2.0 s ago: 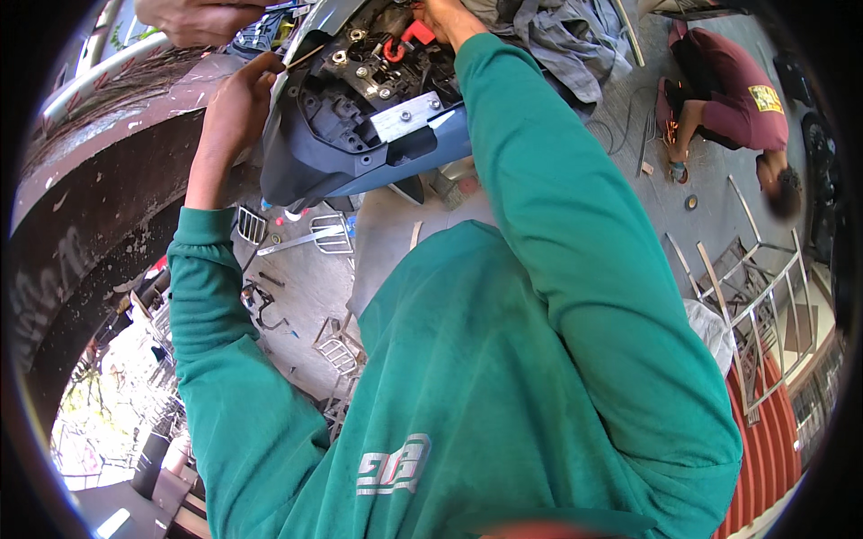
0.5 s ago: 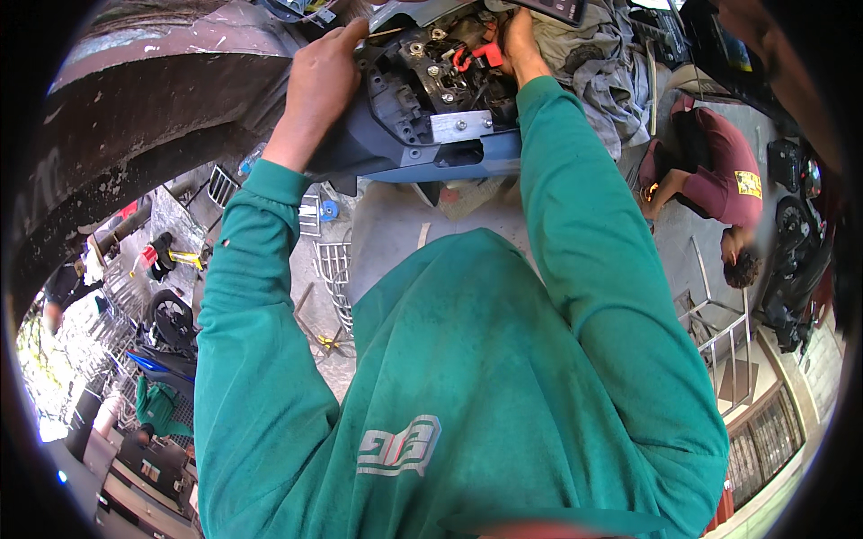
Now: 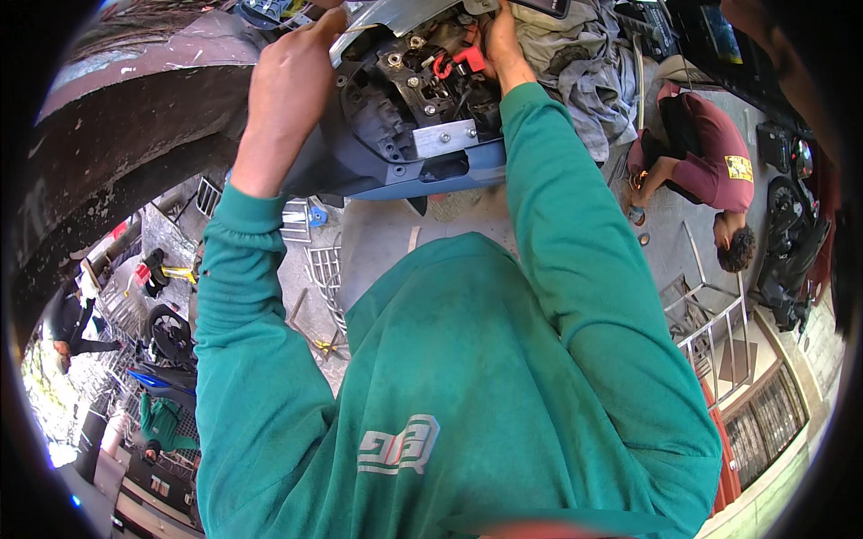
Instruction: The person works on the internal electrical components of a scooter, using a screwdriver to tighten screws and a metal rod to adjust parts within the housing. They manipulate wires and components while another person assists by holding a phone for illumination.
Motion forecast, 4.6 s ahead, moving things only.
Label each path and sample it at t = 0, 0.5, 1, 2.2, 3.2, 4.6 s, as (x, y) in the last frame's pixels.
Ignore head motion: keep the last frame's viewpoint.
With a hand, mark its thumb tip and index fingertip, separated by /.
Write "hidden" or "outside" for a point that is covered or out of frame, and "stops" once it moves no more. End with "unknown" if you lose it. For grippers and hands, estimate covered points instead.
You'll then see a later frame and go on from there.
thin metal rod: (359, 13) (344, 26) (360, 40) (359, 45) hidden (369, 41)
left hand: (330, 38)/(338, 29) (287, 31)/(298, 20) (307, 52)/(325, 37) (307, 57)/(333, 41) (328, 49)/(346, 29) (332, 59)/(358, 38)

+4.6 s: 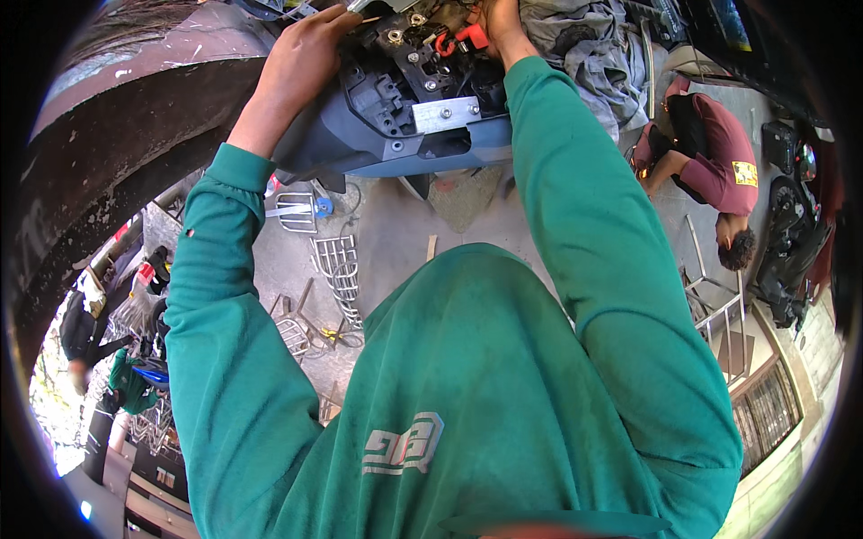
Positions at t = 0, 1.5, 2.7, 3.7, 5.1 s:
thin metal rod: (369, 20) (303, 96) (379, 51) (383, 59) (401, 13)
left hand: (330, 38)/(357, 17) (225, 205)/(223, 160) (284, 141)/(293, 94) (271, 141)/(289, 101) (399, 72)/(396, 48)
right hand: outside outside/(485, 3) outside outside outside

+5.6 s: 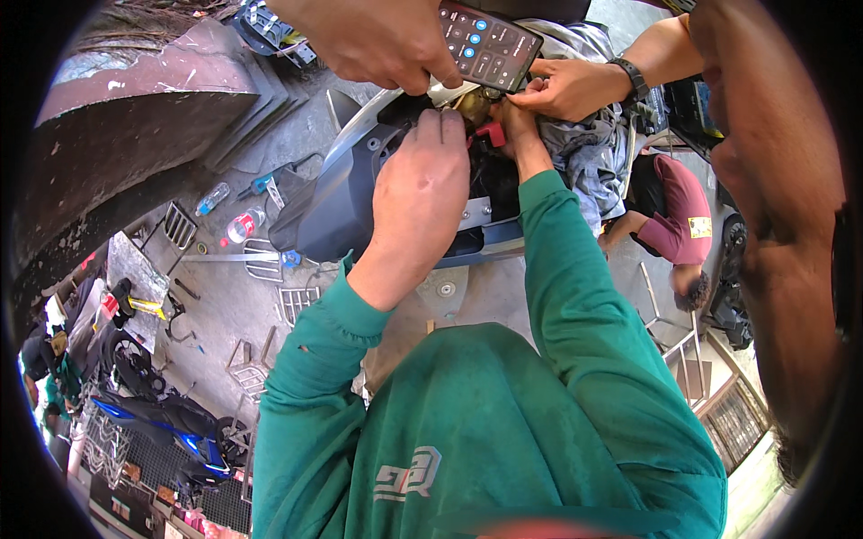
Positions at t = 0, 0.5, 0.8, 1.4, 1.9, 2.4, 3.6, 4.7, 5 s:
thin metal rod: (452, 109) (452, 100) (453, 96) (460, 99) (470, 100) hidden hidden hidden hidden
left hand: (448, 155)/(453, 130) (439, 145)/(448, 119) (433, 142)/(439, 113) (420, 146)/(441, 109) (465, 149)/(469, 130) (456, 118)/(454, 99) (455, 113)/(466, 89) (439, 129)/(462, 102) (432, 121)/(450, 104)
right hand: (501, 84)/(494, 84) (492, 91)/(486, 86) (496, 90)/(490, 83) (506, 74)/(487, 70) (498, 69)/(488, 62) (499, 68)/(488, 61) (504, 71)/(484, 72) (520, 66)/(484, 67) (510, 69)/(483, 68)

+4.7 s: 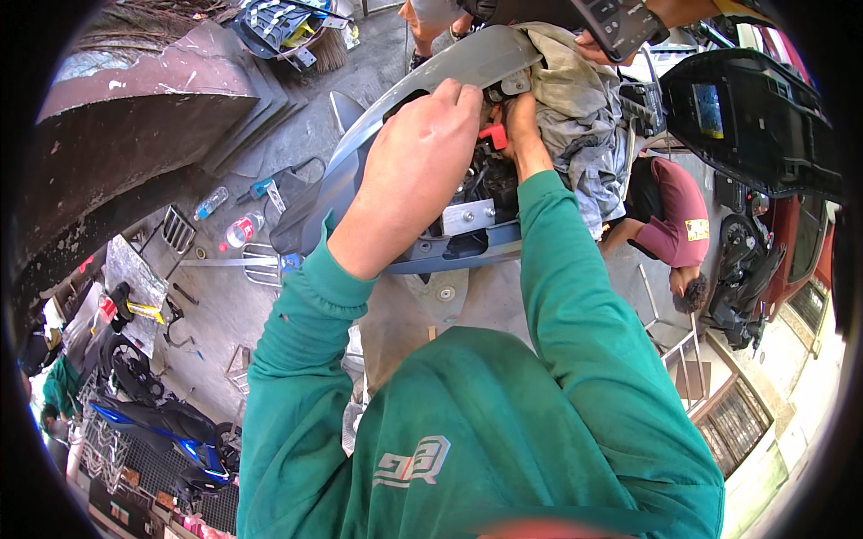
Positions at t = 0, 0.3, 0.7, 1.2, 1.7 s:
left hand: (445, 131)/(468, 104) (438, 123)/(455, 107) (444, 110)/(461, 97) (445, 133)/(466, 111) (474, 150)/(479, 130)

